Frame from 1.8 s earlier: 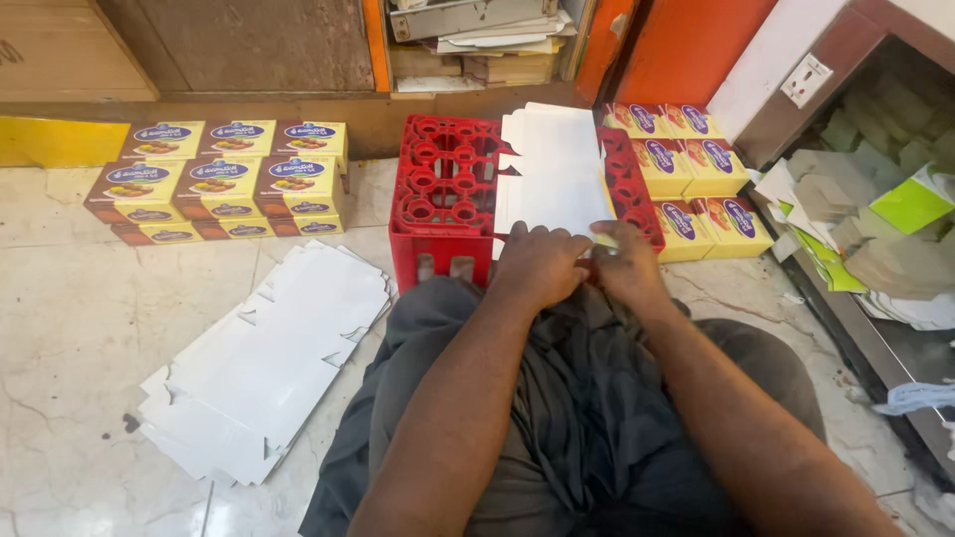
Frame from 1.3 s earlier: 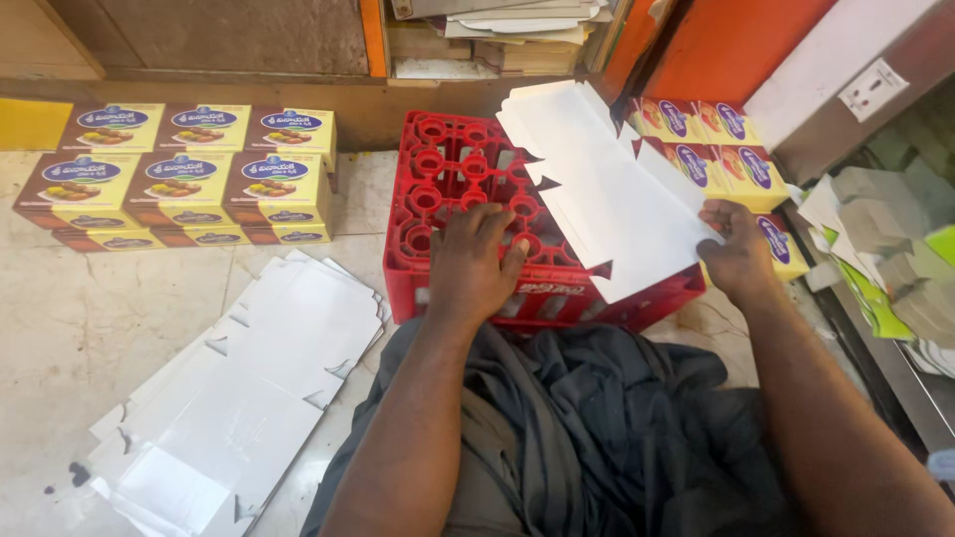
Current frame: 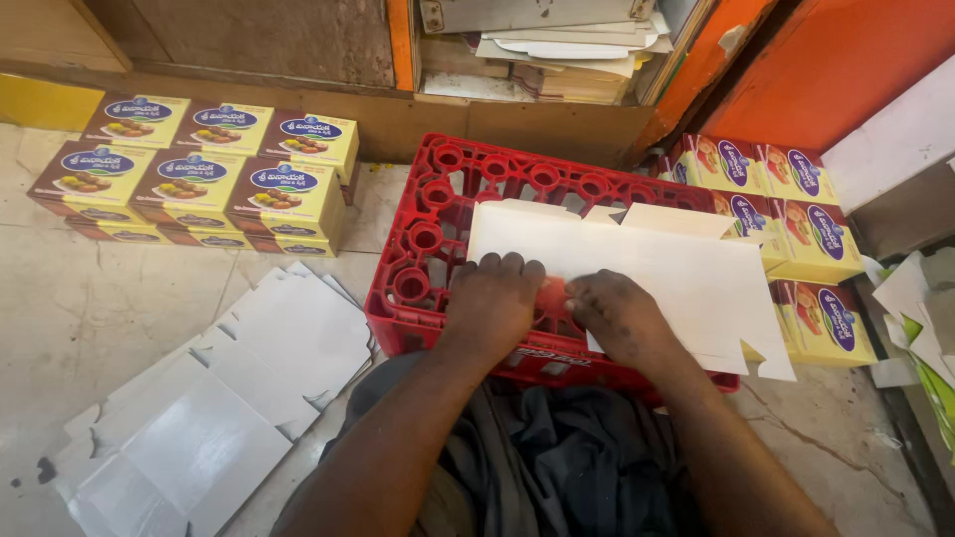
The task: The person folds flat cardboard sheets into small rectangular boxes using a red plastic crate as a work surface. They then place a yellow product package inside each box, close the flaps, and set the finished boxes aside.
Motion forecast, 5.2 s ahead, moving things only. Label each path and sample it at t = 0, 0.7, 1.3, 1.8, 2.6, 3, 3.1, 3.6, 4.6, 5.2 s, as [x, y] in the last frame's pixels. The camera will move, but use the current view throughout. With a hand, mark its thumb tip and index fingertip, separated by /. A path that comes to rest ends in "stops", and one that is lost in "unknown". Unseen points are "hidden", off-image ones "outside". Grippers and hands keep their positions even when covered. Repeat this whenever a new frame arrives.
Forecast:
printed cardboard sweet box (folding blank): [619, 283] [640, 285] [643, 291] [639, 294] [637, 285] [641, 286] [641, 287] [628, 278] [619, 273] [583, 264]
left hand: [533, 290]/[529, 286] [504, 269]/[486, 225] [539, 286]/[522, 237] [482, 277]/[466, 230] [552, 310]/[546, 296] [548, 309]/[547, 298] [547, 309]/[546, 300] [591, 358]/[578, 294] [597, 366]/[588, 305] [581, 359]/[576, 310]
right hand: [571, 305]/[575, 294] [533, 371]/[548, 292] [535, 377]/[546, 290] [541, 371]/[548, 295] [618, 359]/[611, 318] [619, 312]/[618, 287] [616, 313]/[617, 289] [577, 379]/[585, 295] [600, 375]/[609, 299] [646, 349]/[640, 332]

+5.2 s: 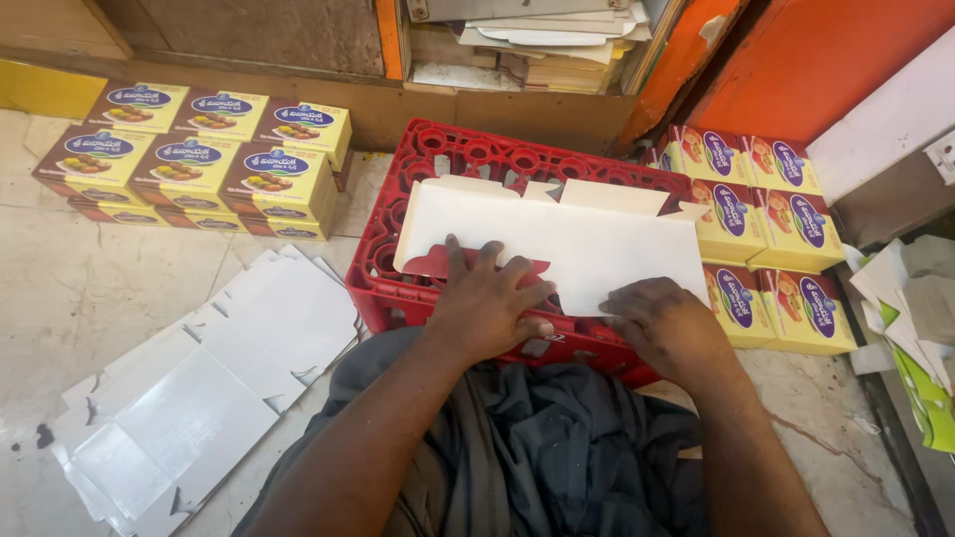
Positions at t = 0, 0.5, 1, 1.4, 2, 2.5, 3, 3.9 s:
printed cardboard sweet box (folding blank): [555, 243] [559, 249] [555, 249] [556, 243] [552, 247] [522, 251] [508, 252] [506, 245]
left hand: [551, 334]/[548, 287] [550, 336]/[546, 293] [550, 342]/[544, 290] [543, 330]/[540, 288] [548, 339]/[539, 291] [583, 361]/[578, 294] [571, 353]/[565, 295] [558, 339]/[554, 296]
right hand: [616, 326]/[611, 310] [608, 288]/[607, 273] [549, 353]/[560, 283] [600, 345]/[616, 288] [572, 350]/[604, 284] [606, 354]/[615, 293] [658, 343]/[653, 325] [643, 303]/[652, 301]

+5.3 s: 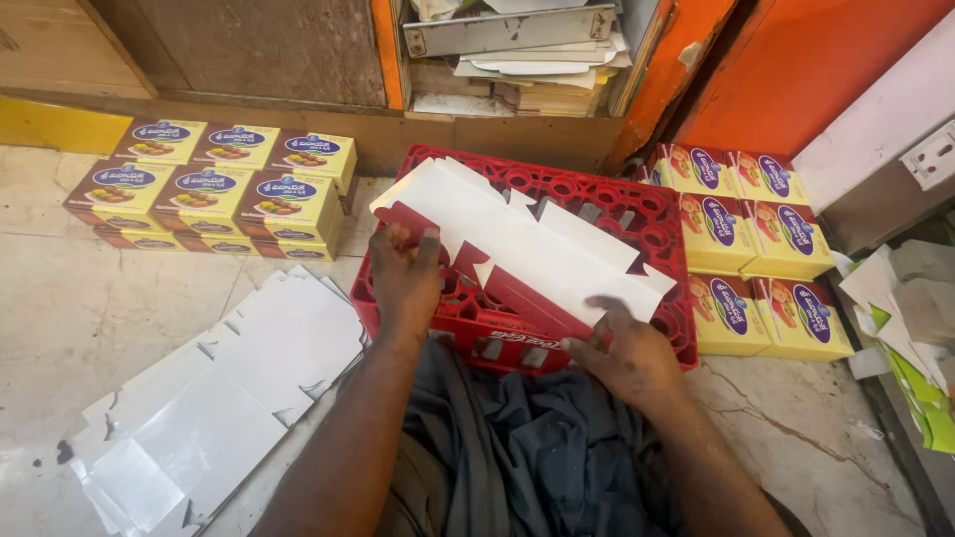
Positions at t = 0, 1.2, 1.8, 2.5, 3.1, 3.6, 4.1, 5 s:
printed cardboard sweet box (folding blank): [518, 251] [622, 327] [625, 295] [661, 314] [565, 258] [508, 289] [478, 256] [491, 253]
left hand: [434, 235]/[400, 225] [610, 372]/[615, 290] [562, 326]/[564, 292] [571, 329]/[585, 330] [570, 324]/[562, 308] [437, 247]/[388, 208] [425, 260]/[388, 219] [543, 305]/[538, 287]
right hand: [570, 340]/[596, 314] [663, 266]/[671, 280] [661, 275]/[690, 244] [807, 269]/[775, 251] [594, 358]/[572, 313] [588, 345]/[608, 315] [562, 351]/[555, 326] [635, 314]/[636, 306]

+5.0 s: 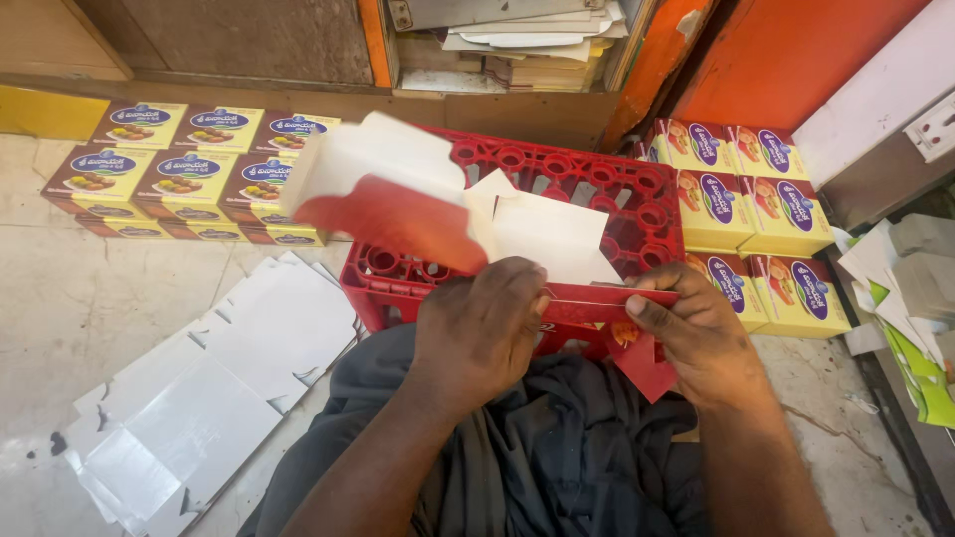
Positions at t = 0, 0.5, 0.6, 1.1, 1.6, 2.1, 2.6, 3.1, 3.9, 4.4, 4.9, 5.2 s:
printed cardboard sweet box (folding blank): [485, 239] [507, 237] [510, 240] [522, 264] [507, 321] [507, 346] [523, 350] [548, 379] [534, 201] [581, 214] [622, 208] [619, 216]
left hand: [540, 295]/[534, 275] [543, 307]/[541, 280] [538, 309]/[539, 278] [542, 334]/[529, 325] [609, 427]/[595, 382] [493, 290]/[488, 284] [507, 275]/[498, 268] [535, 308]/[538, 299] [584, 348]/[585, 307] [578, 343]/[588, 313] [562, 326]/[572, 301] [550, 309]/[545, 288]
right hand: [636, 300]/[637, 291] [634, 297]/[643, 289] [632, 300]/[642, 292] [615, 325]/[618, 315] [625, 285]/[650, 227] [611, 305]/[601, 284] [623, 307]/[614, 300] [604, 325]/[609, 306] [675, 275]/[666, 245] [638, 272]/[614, 259] [683, 258]/[674, 245] [629, 267]/[640, 243]

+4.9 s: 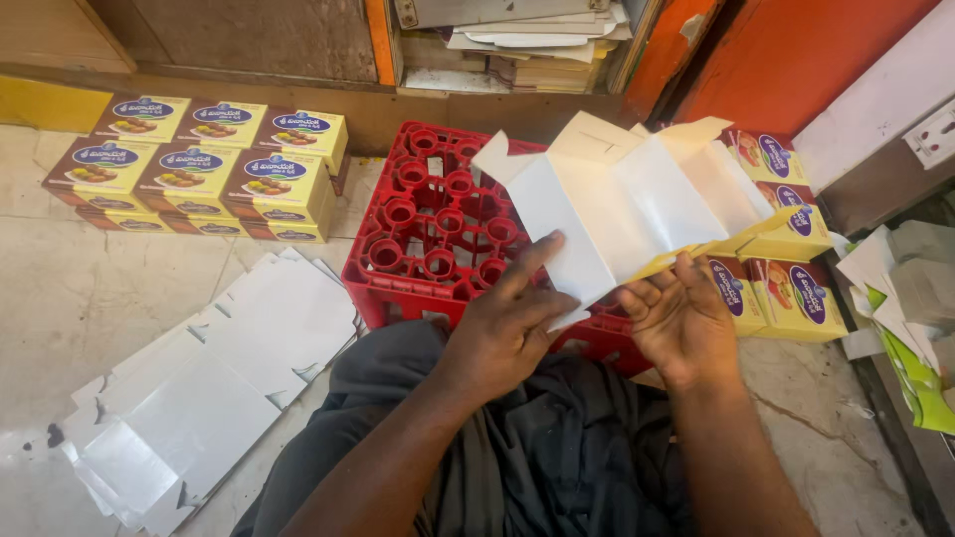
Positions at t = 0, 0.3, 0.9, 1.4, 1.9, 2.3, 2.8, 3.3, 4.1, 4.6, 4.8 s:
printed cardboard sweet box (folding blank): [627, 209] [624, 216] [659, 207] [712, 176] [594, 266] [498, 207] [489, 201] [502, 202] [476, 232] [561, 241] [563, 234]
left hand: [567, 323]/[578, 299] [555, 306]/[551, 285] [550, 326]/[552, 303] [535, 298]/[494, 249] [543, 309]/[516, 248] [503, 265]/[471, 235] [508, 273]/[465, 246] [526, 293]/[500, 250] [447, 241]/[412, 225] [539, 309]/[527, 242] [538, 318]/[534, 253]
right hand: [686, 260]/[676, 247] [632, 267]/[643, 244] [606, 293]/[661, 258] [668, 276]/[747, 233] [676, 283]/[646, 241] [640, 306]/[657, 269] [585, 300]/[602, 291] [575, 302]/[583, 296] [581, 288]/[647, 245] [582, 299]/[644, 250] [577, 305]/[644, 248]

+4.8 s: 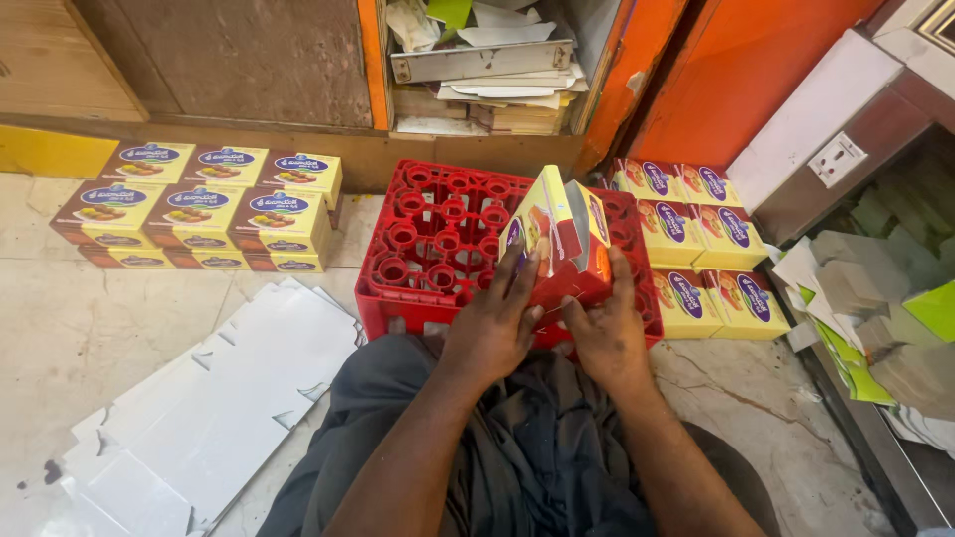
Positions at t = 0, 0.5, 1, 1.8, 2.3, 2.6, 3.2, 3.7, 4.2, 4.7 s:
printed cardboard sweet box (folding blank): [555, 242] [565, 243] [562, 230] [551, 237] [550, 241] [551, 243] [555, 242] [557, 279] [559, 269] [588, 265]
left hand: [538, 312]/[534, 256] [595, 317]/[566, 249] [551, 273]/[549, 246] [541, 267]/[535, 253] [537, 267]/[527, 262] [530, 265]/[519, 255] [543, 277]/[521, 265] [563, 277]/[528, 273] [588, 309]/[553, 246] [572, 306]/[602, 265]
right hand: [569, 301]/[620, 252] [603, 311]/[625, 281] [630, 275]/[653, 252] [606, 270]/[605, 254] [595, 283]/[601, 257] [597, 282]/[602, 257] [598, 278]/[604, 263] [599, 289]/[595, 270] [590, 303]/[620, 263] [626, 300]/[649, 252]

